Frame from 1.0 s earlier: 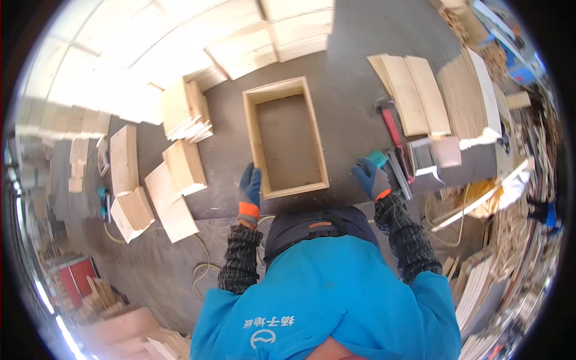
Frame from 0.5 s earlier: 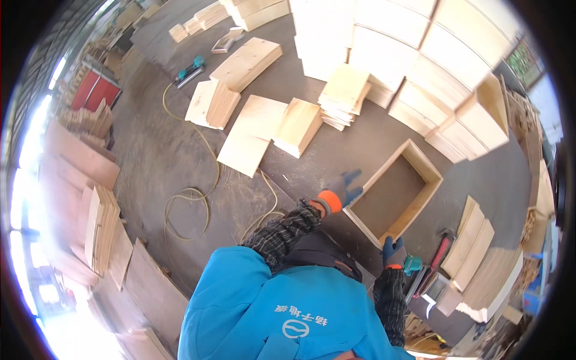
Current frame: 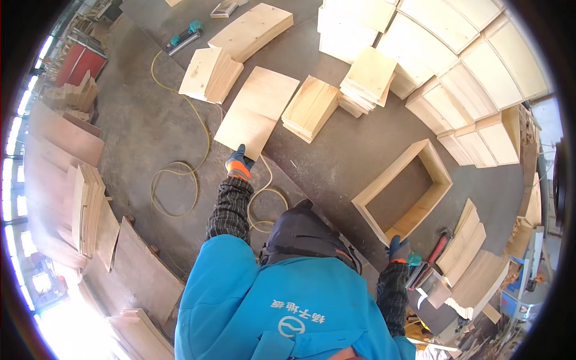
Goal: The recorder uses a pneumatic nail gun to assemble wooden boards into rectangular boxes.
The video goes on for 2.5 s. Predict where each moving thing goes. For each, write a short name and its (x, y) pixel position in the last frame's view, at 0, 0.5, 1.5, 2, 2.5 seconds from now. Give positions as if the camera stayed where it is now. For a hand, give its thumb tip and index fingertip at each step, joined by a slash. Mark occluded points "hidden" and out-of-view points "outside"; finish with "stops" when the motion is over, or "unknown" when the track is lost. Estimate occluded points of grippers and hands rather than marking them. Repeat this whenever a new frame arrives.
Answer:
open rectangular wooden box frame: (402, 192) (400, 194) (436, 200) stops
thin rectangular plywood panel: (257, 112) (265, 119) (349, 138) (369, 195) (396, 200)
left hand: (244, 147)/(241, 147) (253, 172)/(262, 166) (350, 207)/(370, 226) (320, 208)/(324, 200) (327, 202)/(340, 177)
right hand: (398, 233)/(398, 239) (397, 230)/(392, 237) (380, 220)/(365, 212) (407, 234)/(396, 219) (441, 208)/(436, 200)

